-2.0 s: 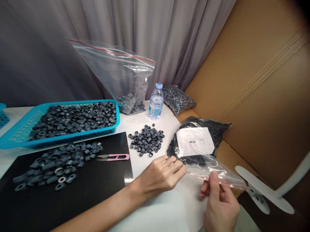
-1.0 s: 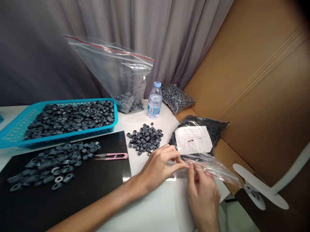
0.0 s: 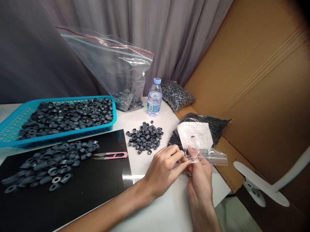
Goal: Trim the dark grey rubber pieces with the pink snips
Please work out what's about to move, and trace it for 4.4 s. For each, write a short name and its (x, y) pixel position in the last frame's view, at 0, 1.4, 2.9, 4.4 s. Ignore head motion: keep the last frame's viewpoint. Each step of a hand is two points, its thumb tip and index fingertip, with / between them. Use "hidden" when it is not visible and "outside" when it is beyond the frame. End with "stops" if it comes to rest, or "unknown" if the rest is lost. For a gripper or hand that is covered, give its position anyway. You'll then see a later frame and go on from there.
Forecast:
left hand: (189, 161)/(184, 166) (187, 159)/(182, 163) (190, 171)/(187, 165) (178, 168)/(177, 171)
right hand: (188, 147)/(189, 150) (189, 150)/(194, 142) (194, 168)/(193, 165) (231, 170)/(227, 178)

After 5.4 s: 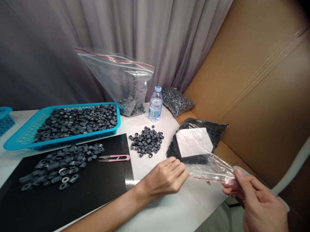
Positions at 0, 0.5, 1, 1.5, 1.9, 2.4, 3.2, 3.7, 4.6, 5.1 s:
zip bag of black parts with white paper label: (198, 146) (197, 146) (197, 146) (197, 145) (197, 145) (198, 144) (199, 141) stops
left hand: (184, 171)/(181, 174) (188, 170)/(185, 177) (194, 176)/(190, 179) (202, 177)/(197, 179) (193, 172)/(190, 175) (192, 170)/(190, 172) (193, 167)/(191, 167) (188, 162)/(186, 162) (187, 164)/(185, 164) (188, 164)/(188, 164)
right hand: (232, 172)/(230, 178) (233, 170)/(231, 175) (233, 170)/(231, 173) (233, 171)/(231, 175) (233, 169)/(232, 176) (214, 175)/(205, 170) (204, 164)/(202, 165) (196, 158)/(197, 159) (191, 159)/(192, 162) (200, 158)/(198, 160)

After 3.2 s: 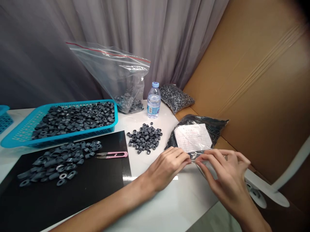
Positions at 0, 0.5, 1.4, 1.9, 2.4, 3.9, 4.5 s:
left hand: (190, 163)/(189, 164) (185, 158)/(183, 158) (184, 160)/(182, 160) (185, 160)/(185, 161) (195, 159)/(193, 159) (204, 164)/(204, 166) (204, 162)/(204, 165)
right hand: (202, 160)/(199, 161) (193, 155)/(194, 156) (188, 155)/(190, 158) (197, 154)/(195, 156) (204, 155)/(202, 155) (223, 164)/(221, 163) (231, 162)/(229, 160)

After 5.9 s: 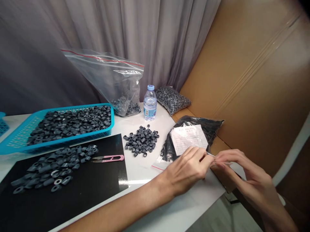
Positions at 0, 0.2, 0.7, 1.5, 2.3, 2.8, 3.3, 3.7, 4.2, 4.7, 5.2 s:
zip bag of black parts with white paper label: (192, 140) (193, 140) (192, 139) (193, 140) (193, 140) (192, 141) (193, 140) (192, 141) (192, 140) (197, 137) (203, 136)
left hand: (209, 164)/(208, 163) (202, 167)/(200, 165) (197, 164)/(194, 162) (184, 161)/(186, 143) (181, 162)/(182, 144) (178, 161)/(178, 145) (179, 160)/(176, 145) (177, 159)/(175, 144) (178, 156)/(177, 145) (195, 158)/(193, 142) (221, 173)/(214, 145)
right hand: (220, 166)/(219, 165) (224, 165)/(222, 165) (227, 160)/(225, 160) (201, 156)/(196, 143) (197, 164)/(192, 150) (198, 158)/(194, 156) (198, 157)/(196, 158) (200, 154)/(205, 144) (199, 149)/(207, 141) (211, 136)/(214, 127) (221, 131)/(217, 126)

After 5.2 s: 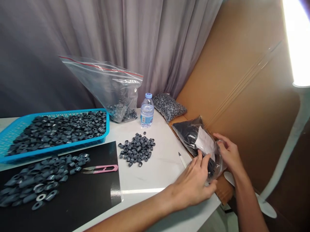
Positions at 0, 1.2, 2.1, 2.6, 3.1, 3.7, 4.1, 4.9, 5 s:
zip bag of black parts with white paper label: (200, 145) (187, 149) stops
dark grey rubber ring piece: hidden hidden (6, 229) (40, 204) (42, 210) (40, 211) (47, 210) stops
left hand: (218, 185)/(211, 156) (67, 173)/(74, 171) (9, 227)/(21, 216) (44, 208)/(40, 194) (44, 219)/(41, 207) (46, 217)/(44, 207) (49, 218)/(50, 207) (47, 216)/(47, 208) (48, 216)/(47, 208)
right hand: (217, 141)/(213, 135) (78, 185)/(83, 177) (80, 189)/(73, 180) (79, 189)/(81, 189) (65, 204)/(64, 205) (59, 204)/(67, 205) (62, 204)/(67, 191) (61, 206)/(66, 202) (62, 206)/(68, 201)

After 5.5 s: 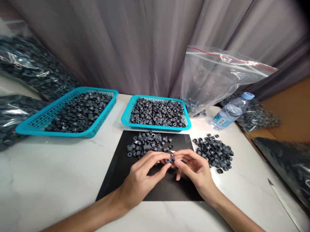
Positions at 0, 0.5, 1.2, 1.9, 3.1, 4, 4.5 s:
dark grey rubber ring piece: (168, 160) (167, 159) (168, 159) (166, 156) stops
left hand: (166, 165)/(172, 160) (165, 164)/(170, 156) (165, 162)/(172, 156) (168, 160)/(171, 152) (167, 159)/(170, 150) (167, 161)/(168, 155) (164, 156)/(164, 153)
right hand: (177, 162)/(174, 155) (177, 162)/(175, 158) (177, 161)/(174, 158) (175, 161)/(171, 156) (180, 160)/(178, 157) (178, 165)/(178, 158) (175, 163)/(168, 158)

